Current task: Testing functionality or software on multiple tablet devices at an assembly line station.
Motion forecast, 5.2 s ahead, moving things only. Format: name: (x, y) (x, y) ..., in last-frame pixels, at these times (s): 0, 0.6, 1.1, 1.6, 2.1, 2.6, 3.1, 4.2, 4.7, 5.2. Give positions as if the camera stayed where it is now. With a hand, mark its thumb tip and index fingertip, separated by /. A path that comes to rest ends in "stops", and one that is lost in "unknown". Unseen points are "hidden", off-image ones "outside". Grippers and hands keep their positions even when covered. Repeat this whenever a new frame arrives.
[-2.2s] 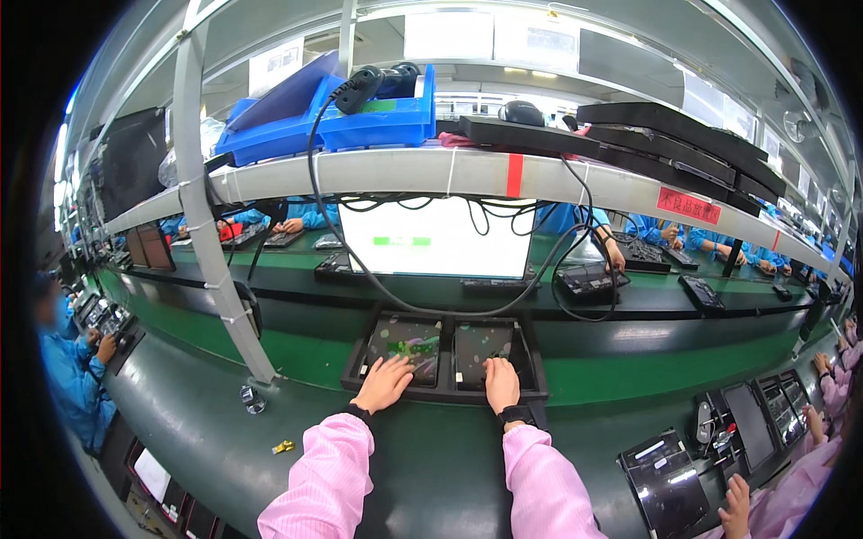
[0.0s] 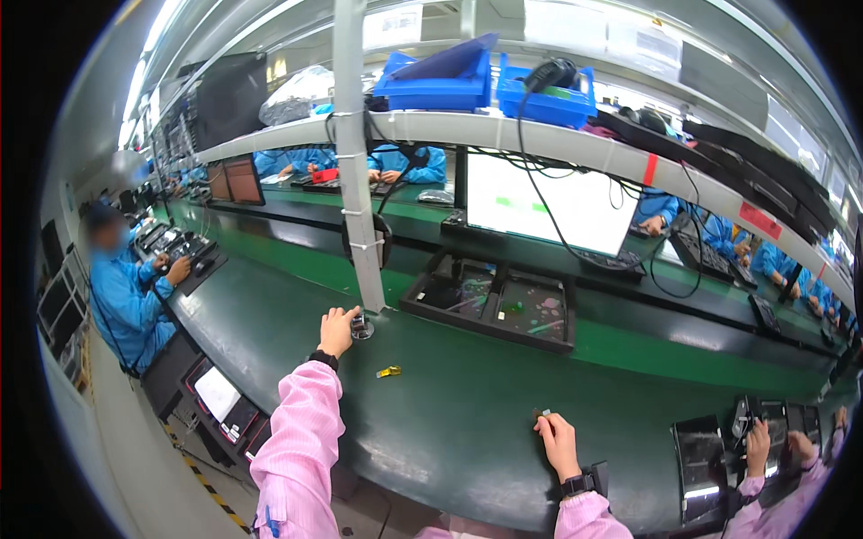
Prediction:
black tablet: (701, 468) (701, 468) (701, 468) (698, 468) (673, 434) (471, 281) (456, 279) stops
bunch of small yellow-taped test plugs: (542, 416) (660, 471) (706, 506) (702, 516) (674, 530) (591, 495) (586, 500) (624, 478) (570, 392) (567, 395)
left hand: (345, 331)/(358, 309) (489, 415)/(506, 380) (671, 436)/(671, 410) (686, 440)/(667, 437) (647, 411)/(650, 398) (434, 280)/(430, 275) (424, 287)/(420, 293) (524, 342)/(507, 306) (540, 385)/(537, 368) (557, 387)/(563, 384)
right hand: (540, 419)/(538, 424) (657, 477)/(650, 478) (705, 510)/(695, 512) (705, 519)/(693, 520) (669, 527)/(658, 522) (591, 500)/(578, 504) (588, 497)/(579, 500) (629, 479)/(612, 489) (571, 397)/(560, 399) (563, 399)/(575, 381)

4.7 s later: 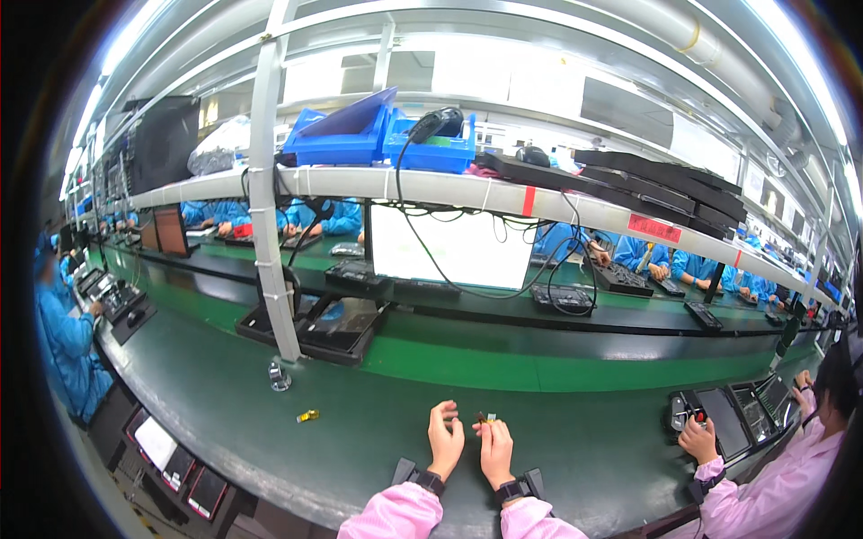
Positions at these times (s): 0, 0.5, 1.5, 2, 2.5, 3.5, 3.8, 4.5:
small silver metal stamp: (279, 376) (279, 376) (279, 376) (279, 376) (279, 376) (278, 378) (305, 362) (374, 376)
bunch of small yellow-taped test plugs: (485, 419) (485, 423) hidden hidden hidden (467, 434) stops
left hand: (456, 417)/(451, 401) (474, 417)/(480, 414) (477, 422)/(474, 422) (481, 420)/(479, 422) (478, 417)/(477, 423) (288, 386)/(275, 364) (313, 379)/(302, 351) (389, 387)/(368, 357)
right hand: (486, 423)/(477, 427) (482, 427)/(490, 409) (477, 431)/(477, 421) (481, 429)/(480, 422) (480, 431)/(480, 422) (472, 432)/(472, 427) stops

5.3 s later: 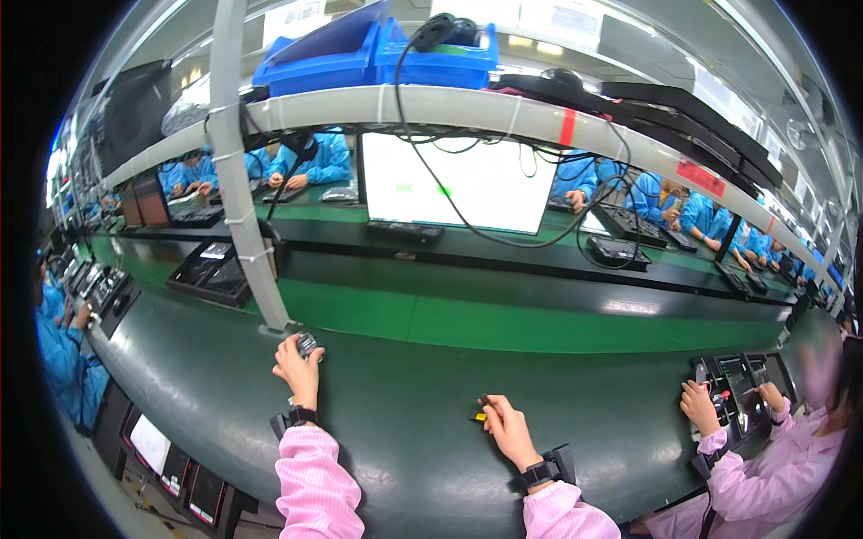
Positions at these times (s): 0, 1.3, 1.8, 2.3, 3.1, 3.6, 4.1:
left hand: (320, 352)/(297, 338) (178, 434)/(141, 408) unknown

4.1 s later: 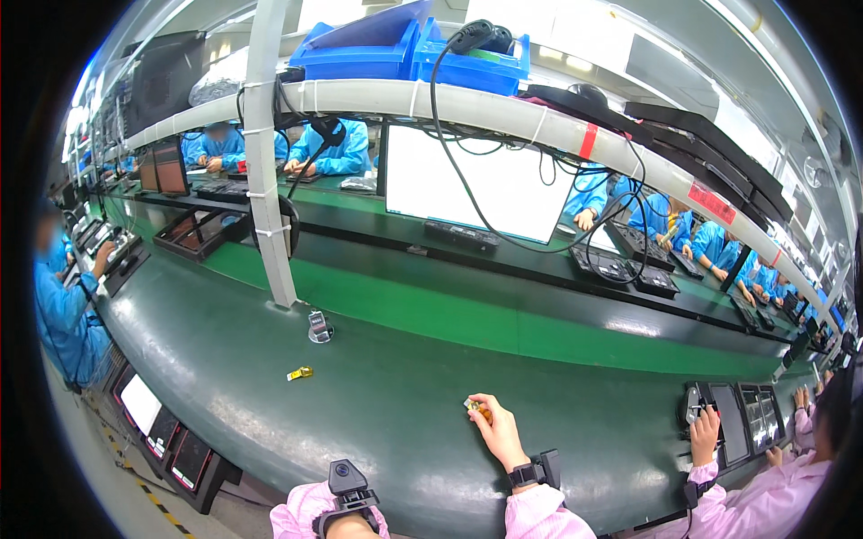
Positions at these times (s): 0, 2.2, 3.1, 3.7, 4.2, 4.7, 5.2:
bunch of small yellow-taped test plugs: (476, 407) (466, 400) (466, 401) (471, 397) (475, 400) (488, 393) (482, 399)
left hand: outside outside outside (477, 374)/(479, 384) (479, 388)/(475, 387) stops
right hand: (474, 411)/(474, 398) (469, 405)/(470, 395) (468, 407)/(469, 397) (472, 402)/(479, 383) (471, 403)/(483, 385) (488, 398)/(497, 387) (488, 399)/(490, 397)

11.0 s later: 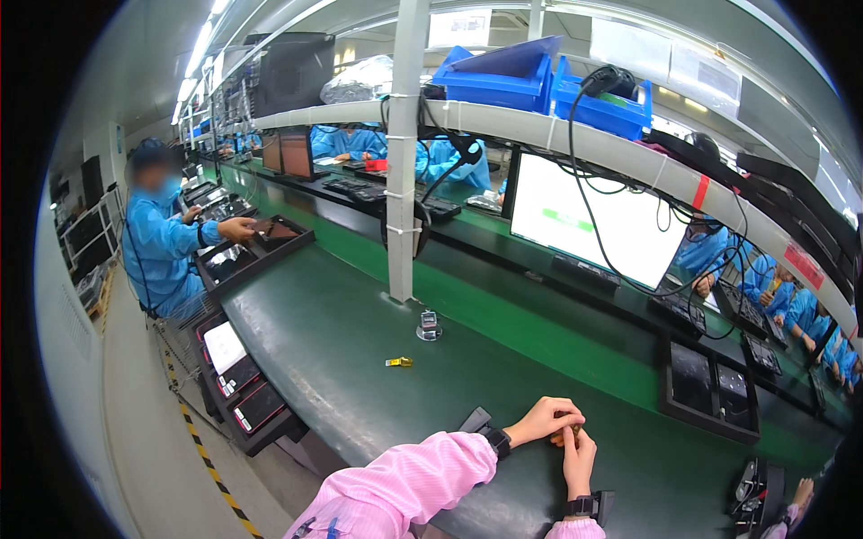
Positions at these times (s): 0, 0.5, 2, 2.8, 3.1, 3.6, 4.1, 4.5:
bunch of small yellow-taped test plugs: (564, 434) (573, 430) (597, 427) (619, 433) (666, 512) (604, 534) (588, 516) (591, 522)
black foam tray holding two tablets: (711, 388) (711, 388) (700, 378) (645, 404) (573, 449) (522, 471) (511, 467) (511, 467)
left hand: (580, 419)/(580, 419) (575, 409)/(578, 398) (638, 405)/(642, 388) (554, 448)/(557, 433) (426, 489)/(430, 475) outside/(504, 505) (522, 538)/(512, 494) (513, 526)/(505, 486)
right hand: (568, 427)/(560, 430) (580, 425)/(572, 429) (599, 427)/(590, 420) (618, 434)/(603, 432) (666, 513)/(644, 513) outside (587, 518)/(594, 523) (595, 525)/(598, 531)

